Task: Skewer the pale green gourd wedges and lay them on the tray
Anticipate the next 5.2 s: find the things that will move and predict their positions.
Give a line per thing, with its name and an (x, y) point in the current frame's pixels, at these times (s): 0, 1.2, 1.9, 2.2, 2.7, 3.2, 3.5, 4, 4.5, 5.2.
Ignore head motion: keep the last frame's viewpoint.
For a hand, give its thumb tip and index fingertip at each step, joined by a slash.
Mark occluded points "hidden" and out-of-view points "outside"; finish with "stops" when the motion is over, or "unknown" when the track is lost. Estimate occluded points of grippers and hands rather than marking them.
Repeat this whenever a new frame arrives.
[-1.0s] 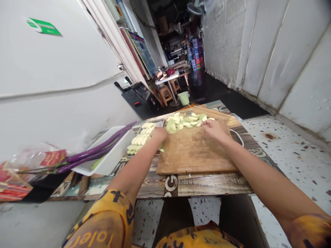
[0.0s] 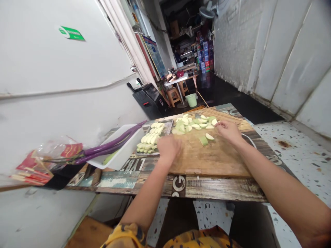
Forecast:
bamboo skewer: (217, 121) (218, 125) (217, 125) (216, 126) (217, 126) (217, 120) (217, 121) (216, 122) (215, 122) (190, 148)
green-skinned gourd wedge: hidden (187, 141) (200, 146) (200, 146) (200, 146) (201, 145) (201, 145) hidden hidden hidden
left hand: (182, 139)/(174, 140) (192, 144)/(185, 144) (185, 150)/(186, 143) (176, 152)/(179, 145) (180, 153)/(179, 153) (203, 150)/(200, 141) (203, 150)/(201, 146) (197, 144)/(198, 135) (194, 139)/(195, 131) (171, 128)/(172, 126)
right hand: (218, 127)/(215, 128) (218, 129)/(215, 129) (217, 129)/(215, 129) (216, 129)/(214, 129) (216, 129)/(214, 130) (217, 123)/(214, 125) (218, 124)/(213, 127) (216, 125)/(212, 129) (215, 125)/(212, 127) (189, 149)/(189, 146)

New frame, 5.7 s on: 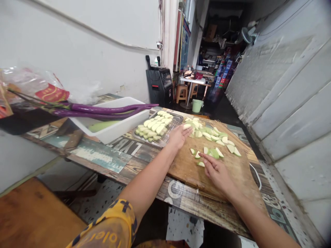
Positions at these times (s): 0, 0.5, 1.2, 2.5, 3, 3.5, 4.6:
bamboo skewer: (202, 158) (202, 161) (198, 162) hidden hidden (228, 156) (204, 159)
pale green gourd wedge: (187, 126) (190, 128) (192, 130) (201, 137) (213, 138) (228, 138) (201, 150)
left hand: (184, 125)/(186, 124) (187, 127)/(190, 125) (189, 128)/(190, 129) (199, 133)/(198, 135) (202, 137)/(201, 138) unknown
right hand: (203, 160)/(198, 154) (202, 161)/(196, 157) (194, 153)/(191, 154) unknown

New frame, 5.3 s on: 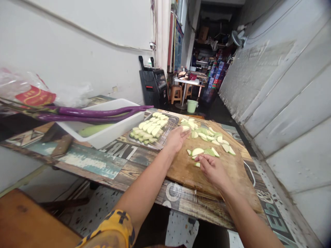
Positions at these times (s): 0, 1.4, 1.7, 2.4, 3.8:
bamboo skewer: (201, 159) (205, 160) (222, 152) (209, 153) (201, 157)
pale green gourd wedge: (198, 152) (201, 148) (222, 140) (206, 145) (198, 150)
pale green gourd wedge: (186, 128) (202, 142) (221, 134) (203, 139) (195, 145)
left hand: (185, 128)/(186, 126) (202, 138)/(205, 142) (202, 144)/(202, 138) (184, 125)/(189, 127) (182, 125)/(188, 124)
right hand: (198, 156)/(196, 161) (201, 153)/(198, 157) (221, 144)/(217, 146) (207, 150)/(203, 154) (199, 155)/(195, 160)

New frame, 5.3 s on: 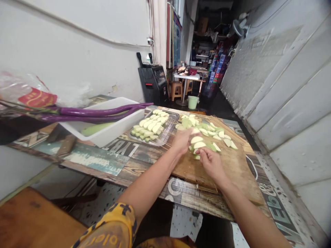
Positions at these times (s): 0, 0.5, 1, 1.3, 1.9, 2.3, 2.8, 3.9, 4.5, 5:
bamboo skewer: (202, 154) (230, 146) (227, 147) (223, 146) (202, 154) (202, 154) (202, 154) (199, 154) (209, 145) (224, 141)
pale green gourd wedge: (200, 145) (230, 134) (226, 135) (221, 135) (199, 146) (199, 146) (199, 146) (197, 147) (208, 138) (224, 133)
pale green gourd wedge: (197, 140) (230, 128) (226, 129) (220, 130) (195, 141) (195, 141) (196, 141) (195, 142) (207, 132) (224, 127)
pale green gourd wedge: (195, 132) (230, 122) (226, 124) (219, 124) (193, 137) (193, 136) (193, 136) (193, 136) (205, 127) (224, 122)
pale green gourd wedge: hidden hidden hidden hidden (184, 123) (186, 123) (186, 124) (190, 127) (204, 121) (225, 116)
left hand: (195, 128)/(197, 130) (212, 148)/(211, 144) (215, 154)/(210, 150) (205, 139)/(203, 134) (181, 124)/(185, 122) (182, 125)/(188, 121) (181, 124)/(188, 121) (188, 126)/(192, 126) (193, 126)/(198, 128) (204, 164)/(205, 156)
right hand: (200, 150)/(197, 154) (230, 138)/(222, 138) (226, 139)/(220, 140) (221, 139)/(215, 142) (200, 152)/(196, 156) (200, 151)/(196, 156) (199, 151)/(196, 156) (197, 152)/(194, 157) (208, 144)/(203, 147) (224, 138)/(217, 140)

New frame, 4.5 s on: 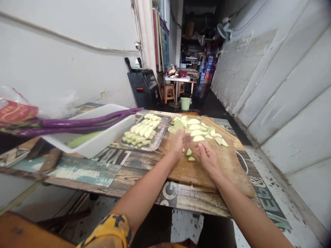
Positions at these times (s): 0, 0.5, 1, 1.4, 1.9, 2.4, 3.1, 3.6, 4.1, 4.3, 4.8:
bamboo skewer: (200, 145) (213, 140) (212, 140) (208, 140) (192, 150) (190, 153) (190, 153) (189, 154) (197, 147) (195, 149) (192, 151)
pale green gourd wedge: (199, 138) (213, 132) (212, 133) (208, 134) (190, 145) (187, 148) (187, 149) (186, 150) (194, 142) (192, 144) (190, 147)
pale green gourd wedge: (197, 133) (212, 126) (211, 127) (207, 128) (186, 141) (184, 143) (183, 144) (182, 146) (191, 137) (188, 140) (186, 143)
pale green gourd wedge: (195, 127) (212, 121) (211, 122) (207, 123) (183, 136) (181, 139) (180, 140) (178, 142) (188, 133) (185, 136) (182, 138)
pale green gourd wedge: (193, 122) (212, 116) (210, 117) (207, 118) (180, 131) (178, 134) (177, 136) (175, 138) (186, 129) (182, 132) (179, 134)
small pale green gourd wedge: (189, 152) (193, 155) (190, 153) (189, 151) (174, 128) (172, 127) (172, 126) (170, 127) (176, 135) (176, 129) (173, 127)
left hand: (183, 128)/(188, 129) (197, 164)/(198, 156) (194, 161)/(199, 152) (189, 156)/(194, 150) (173, 128)/(173, 127) (172, 127)/(172, 126) (172, 124)/(174, 124) (170, 125)/(169, 125) (178, 130)/(180, 129) (177, 131)/(175, 124) (172, 127)/(173, 122)
right hand: (199, 144)/(195, 147) (213, 137)/(207, 139) (211, 137)/(206, 139) (208, 138)/(203, 140) (192, 151)/(188, 153) (190, 153)/(186, 156) (190, 154)/(186, 157) (190, 155)/(185, 158) (195, 147)/(193, 150) (193, 149)/(191, 153) (192, 152)/(189, 156)

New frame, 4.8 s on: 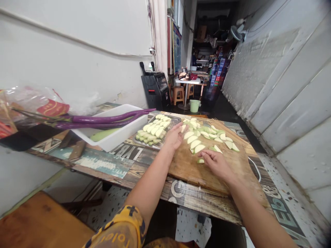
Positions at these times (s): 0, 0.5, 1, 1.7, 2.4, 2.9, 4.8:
bamboo skewer: (202, 153) (202, 153) (201, 153) (200, 154) (200, 154) (200, 154) (214, 146)
pale green gourd wedge: (199, 148) (199, 148) (198, 149) (198, 150) (198, 150) (198, 150) (212, 141)
pale green gourd wedge: (195, 144) (195, 144) (194, 145) (194, 145) (194, 145) (194, 145) (209, 135)
pale green gourd wedge: (192, 139) (192, 140) (191, 140) (191, 141) (191, 141) (191, 140) (207, 130)
pale green gourd wedge: (189, 135) (189, 135) (187, 136) (187, 136) (188, 136) (188, 136) (205, 125)
small pale green gourd wedge: (183, 128) (182, 128) (183, 128) (183, 128) (184, 128) (185, 129) (203, 120)
right hand: (202, 154)/(198, 157) (202, 154)/(198, 157) (201, 155)/(198, 159) (201, 154)/(198, 159) (200, 154)/(197, 159) (200, 155)/(196, 158) (210, 146)/(208, 146)

